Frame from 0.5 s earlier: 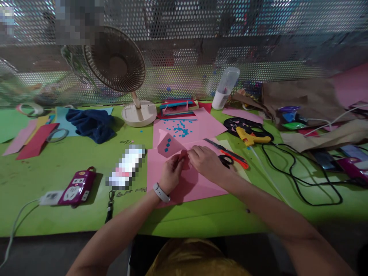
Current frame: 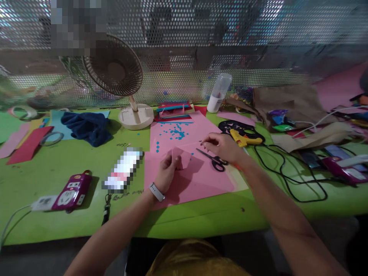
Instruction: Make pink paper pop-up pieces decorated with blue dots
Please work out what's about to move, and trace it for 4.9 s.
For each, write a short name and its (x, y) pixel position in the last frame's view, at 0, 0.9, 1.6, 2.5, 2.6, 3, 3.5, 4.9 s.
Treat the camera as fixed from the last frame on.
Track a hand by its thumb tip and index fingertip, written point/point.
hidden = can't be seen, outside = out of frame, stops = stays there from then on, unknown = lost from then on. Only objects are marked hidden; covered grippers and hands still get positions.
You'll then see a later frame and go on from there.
folded pink paper card with blue dots: (171, 153) (165, 154) stops
yellow hot glue gun: (241, 140) (241, 139) (238, 139) (205, 143) (203, 147) (198, 153) (197, 154) (208, 147)
right hand: (203, 144)/(202, 146) (246, 144)/(248, 146) (245, 143)/(239, 136) (198, 152)/(199, 146) (197, 155)/(197, 149) (194, 160)/(195, 157) (194, 160)/(196, 158) (208, 159)/(204, 157)

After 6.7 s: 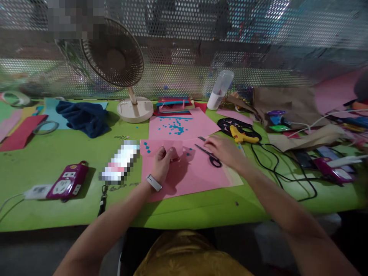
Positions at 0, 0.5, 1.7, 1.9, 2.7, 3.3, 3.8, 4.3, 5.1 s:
small blue paper dot: (190, 150) hidden (191, 147) (189, 148) (181, 149) stops
left hand: (175, 148)/(170, 155) (176, 148)/(174, 152) (176, 148)/(174, 152) (177, 148)/(174, 154) (183, 153)/(181, 157) (183, 155)/(181, 156) (185, 155)/(182, 158) (185, 156)/(181, 160) (185, 156)/(184, 157)
right hand: (207, 144)/(205, 146) (195, 150)/(193, 151) (192, 147)/(192, 148) (190, 147)/(191, 148) (184, 149)/(185, 150) stops

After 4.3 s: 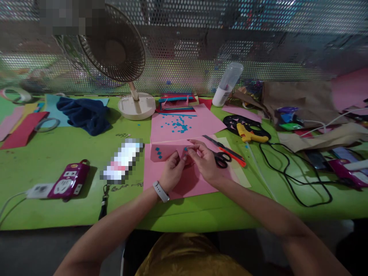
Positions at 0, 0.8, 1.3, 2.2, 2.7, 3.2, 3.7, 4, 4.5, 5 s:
small blue paper dot: (186, 150) (186, 150) (186, 149) hidden hidden (183, 147) (180, 146) (179, 146) (179, 145) (181, 147)
left hand: (190, 156)/(184, 161) (189, 156)/(188, 158) (190, 156)/(188, 158) (186, 151)/(184, 157) (184, 151)/(182, 159) (181, 149)/(181, 157) (177, 149)/(178, 148) (177, 149)/(178, 152) (184, 149)/(180, 152) (186, 152)/(180, 157)
right hand: (189, 149)/(189, 149) (190, 150)/(190, 150) (189, 150)/(190, 150) (189, 152)/(188, 152) (189, 152)/(188, 153) (194, 148)/(193, 146) (182, 160)/(181, 158) (185, 159)/(185, 160) (202, 155)/(201, 157) (217, 152)/(215, 152)

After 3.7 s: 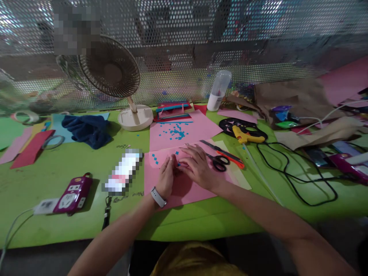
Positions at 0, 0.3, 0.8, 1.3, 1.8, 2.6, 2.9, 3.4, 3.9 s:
yellow hot glue gun: (243, 136) (243, 136) (243, 136) (243, 136) (243, 136) (241, 134) (242, 136) (237, 126) (201, 158)
left hand: (174, 156)/(176, 155) (173, 157)/(176, 159) (180, 156)/(177, 159) (182, 159)/(178, 164) (183, 159)/(177, 165) (181, 159)/(179, 160) (184, 160)/(180, 160) (181, 159)/(175, 160) (179, 159)/(172, 163)
right hand: (179, 167)/(179, 165) (182, 166)/(182, 167) (200, 160)/(199, 162) (214, 156)/(212, 156) (222, 160)/(224, 160) (240, 147)/(237, 145) (249, 142)/(247, 138) (231, 135)/(232, 130) (201, 165)/(198, 161)

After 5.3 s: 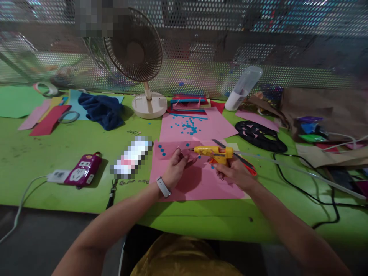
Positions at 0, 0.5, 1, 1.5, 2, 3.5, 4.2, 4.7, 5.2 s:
yellow hot glue gun: (215, 153) (215, 153) (216, 152) (215, 153) (216, 153) (264, 144) stops
right hand: (211, 164)/(211, 163) (212, 164)/(212, 163) (212, 164)/(212, 163) (212, 164)/(213, 164) (211, 165)/(213, 164) (264, 146)/(262, 137) (201, 157)/(200, 157) stops

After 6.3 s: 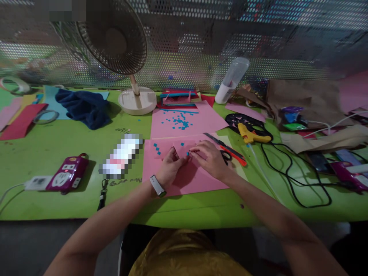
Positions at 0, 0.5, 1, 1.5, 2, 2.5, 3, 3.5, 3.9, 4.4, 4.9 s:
left hand: (191, 157)/(185, 149) (193, 158)/(184, 153) (193, 157)/(186, 154) (192, 157)/(187, 153) (193, 158)/(189, 151) (193, 158)/(189, 152) (193, 158)/(189, 152) (193, 158)/(191, 150) (193, 159)/(190, 152) (191, 154)/(190, 151) (191, 154)/(190, 156)
right hand: (192, 153)/(189, 153) (190, 154)/(190, 155) (191, 152)/(192, 154) (189, 152)/(190, 153) (189, 151)/(190, 152) (189, 150)/(191, 151) (190, 150)/(191, 152) (190, 150)/(195, 143) (189, 152)/(194, 139) (193, 147)/(193, 145) (192, 149)/(192, 148)

